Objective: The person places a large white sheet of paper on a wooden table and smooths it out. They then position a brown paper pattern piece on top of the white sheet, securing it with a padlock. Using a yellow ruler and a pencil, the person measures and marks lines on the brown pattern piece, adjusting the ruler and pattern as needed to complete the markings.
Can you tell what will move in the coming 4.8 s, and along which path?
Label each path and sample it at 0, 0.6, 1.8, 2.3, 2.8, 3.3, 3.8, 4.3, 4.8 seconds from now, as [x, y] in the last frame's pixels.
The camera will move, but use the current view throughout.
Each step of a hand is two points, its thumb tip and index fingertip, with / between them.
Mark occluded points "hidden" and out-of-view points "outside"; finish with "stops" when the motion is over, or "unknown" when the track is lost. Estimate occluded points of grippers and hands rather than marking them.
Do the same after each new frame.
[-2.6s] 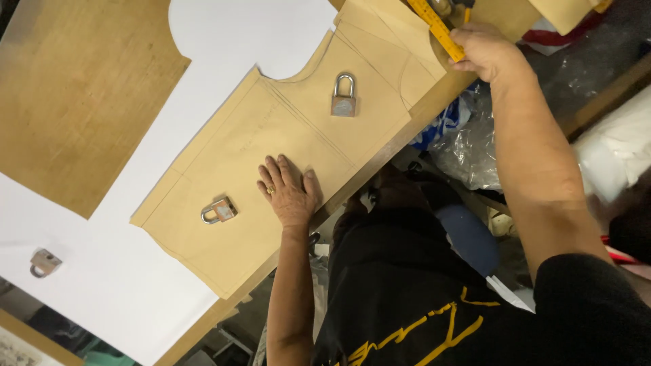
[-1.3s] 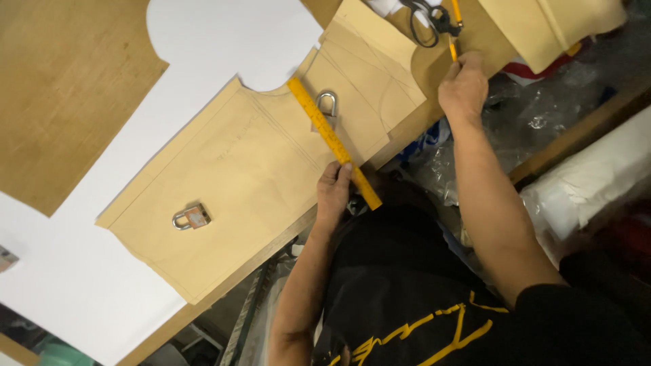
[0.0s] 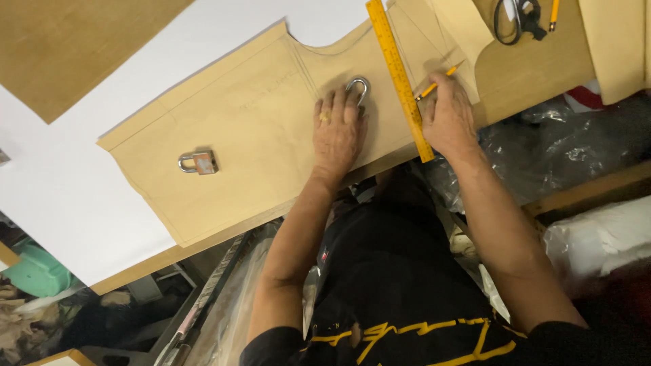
yellow ruler: [400, 79] [385, 88] hidden [392, 99] [394, 99] [394, 99] [393, 96] outside hidden
yellow pencil: [437, 82] [487, 91] [409, 123] [465, 101] [473, 105] [473, 104] [471, 103] [472, 104] [467, 105]
brown paper pattern piece: [290, 124] [297, 116] [268, 128] [292, 117] [299, 119] [297, 122] [301, 117] stops
left hand: [365, 117]/[355, 89] [401, 132]/[391, 85] [403, 152]/[392, 156] [417, 153]/[428, 123] [389, 153]/[396, 141] [387, 154]/[396, 141] [423, 167]/[433, 154] [376, 29]/[400, 14] [356, 139]/[357, 123]
right hand: [431, 101]/[431, 75] [471, 100]/[478, 84] [407, 138]/[395, 131] [449, 107]/[453, 93] [456, 104]/[474, 95] [459, 103]/[473, 97] [458, 104]/[470, 94] stops

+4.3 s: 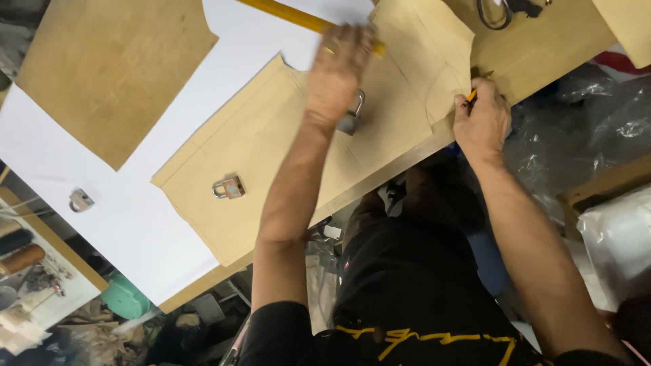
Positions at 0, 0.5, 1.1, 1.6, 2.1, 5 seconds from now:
yellow pencil: [473, 94] [468, 96] [469, 96] [468, 95] [422, 112] hidden
brown paper pattern piece: [310, 137] [308, 140] [304, 142] [304, 138] [308, 148] [286, 173]
left hand: [352, 44]/[370, 26] [359, 148]/[357, 132] [354, 129]/[336, 111] [356, 128]/[339, 111] [351, 161]/[334, 139] [243, 267]/[225, 269]
right hand: [460, 99]/[471, 85] [456, 98]/[469, 88] [458, 99]/[469, 89] [457, 98]/[468, 87] [411, 132]/[413, 116] unknown

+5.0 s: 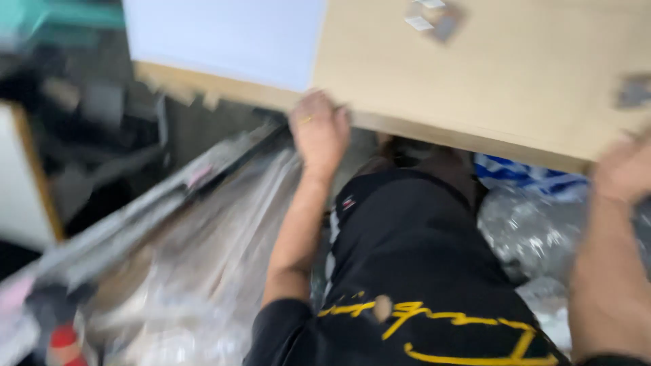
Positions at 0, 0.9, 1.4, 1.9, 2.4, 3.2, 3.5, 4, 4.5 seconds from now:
brown paper pattern piece: [509, 66] [564, 64] [564, 64] [564, 64] [564, 64] [564, 64] [554, 46] [541, 41] [524, 43]
left hand: [344, 111]/[325, 93] outside outside outside outside outside outside outside outside

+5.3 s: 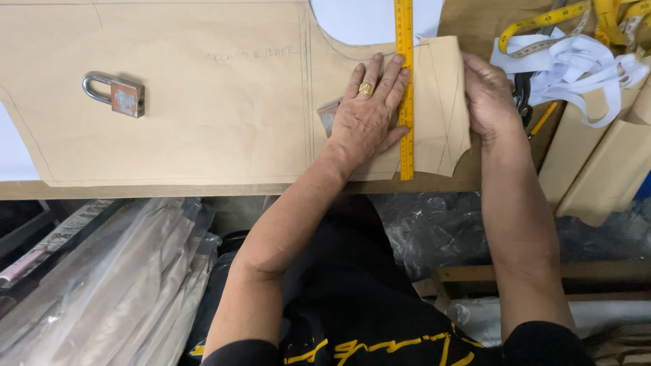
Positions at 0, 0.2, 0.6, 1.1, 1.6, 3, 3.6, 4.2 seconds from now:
yellow ruler: [406, 83] [407, 85] [407, 85] [407, 84] [406, 86] [404, 99] [402, 106] [402, 114]
brown paper pattern piece: [236, 94] [236, 93] [236, 94] [235, 93] [235, 96] [240, 101] [242, 104] [243, 108]
left hand: [409, 131]/[407, 70] [408, 131]/[407, 70] [408, 131]/[408, 70] [407, 132]/[408, 70] [408, 133]/[408, 71] [404, 147]/[407, 88] [401, 155]/[408, 96] [399, 161]/[406, 104]
right hand: [453, 66]/[448, 55] [452, 60]/[446, 51] [452, 63]/[446, 51] [453, 66]/[447, 52] [440, 80]/[435, 66] [435, 108]/[429, 95] [430, 139]/[429, 125] [420, 154]/[421, 141]

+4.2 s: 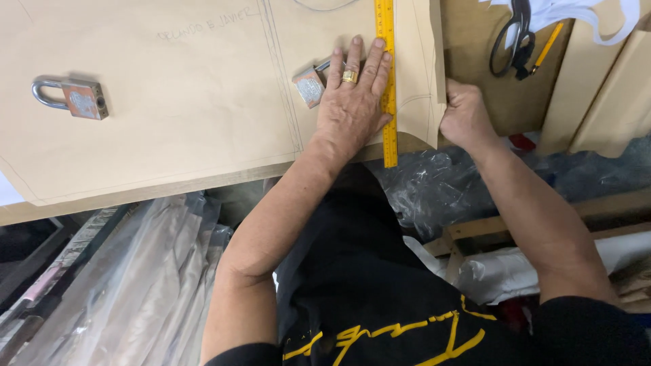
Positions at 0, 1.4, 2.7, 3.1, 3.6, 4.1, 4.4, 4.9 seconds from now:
yellow ruler: [388, 66] [389, 81] [391, 59] [399, 71] [383, 52] [406, 78] [334, 9] [340, 7]
yellow pencil: hidden hidden [486, 58] [420, 47] [229, 91] [162, 128] [166, 109] [209, 58]
brown paper pattern piece: [214, 89] [224, 93] [241, 86] stops
left hand: [393, 120]/[390, 54] [389, 122]/[390, 57] [367, 95]/[404, 64] [387, 80]/[401, 36] [235, 102]/[239, 92] [169, 134]/[174, 133] [172, 122]/[179, 120] [187, 63]/[201, 56]
right hand: [414, 108]/[413, 93] [422, 130]/[419, 125] [494, 86]/[490, 58] [438, 41]/[425, 41] [373, 83]/[398, 69] [423, 64]/[429, 54] [363, 32]/[358, 33] [322, 5]/outside

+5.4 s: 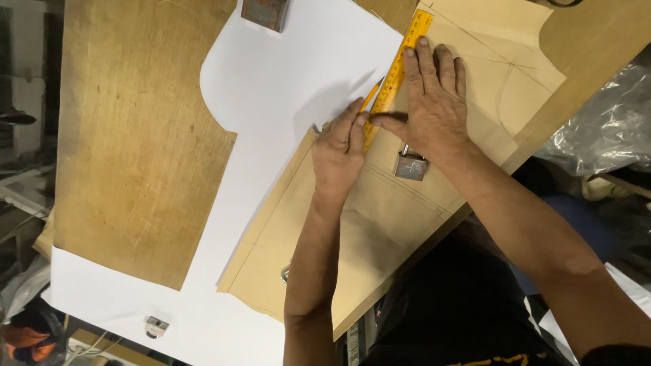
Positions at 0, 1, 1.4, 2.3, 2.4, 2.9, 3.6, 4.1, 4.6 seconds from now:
yellow ruler: [388, 89] [381, 106] [381, 108] [377, 112] [378, 111] [375, 112] [374, 112] [384, 106] [386, 100]
yellow pencil: [369, 98] [379, 79] [369, 105] [362, 119] [363, 118] [360, 120] [356, 125] [389, 168] [432, 144]
left hand: [359, 120]/[359, 101] [363, 101]/[370, 80] [348, 130]/[358, 110] [334, 148]/[349, 122] [332, 147]/[349, 123] [331, 150]/[346, 125] [327, 153]/[343, 133] [374, 201]/[361, 180] [340, 183]/[338, 180]
right hand: [371, 123]/[413, 49] [370, 121]/[410, 49] [370, 122]/[411, 49] [367, 123]/[412, 50] [366, 122]/[411, 49] [364, 123]/[412, 51] [363, 122]/[416, 53] [392, 163]/[392, 153] [415, 142]/[399, 129]

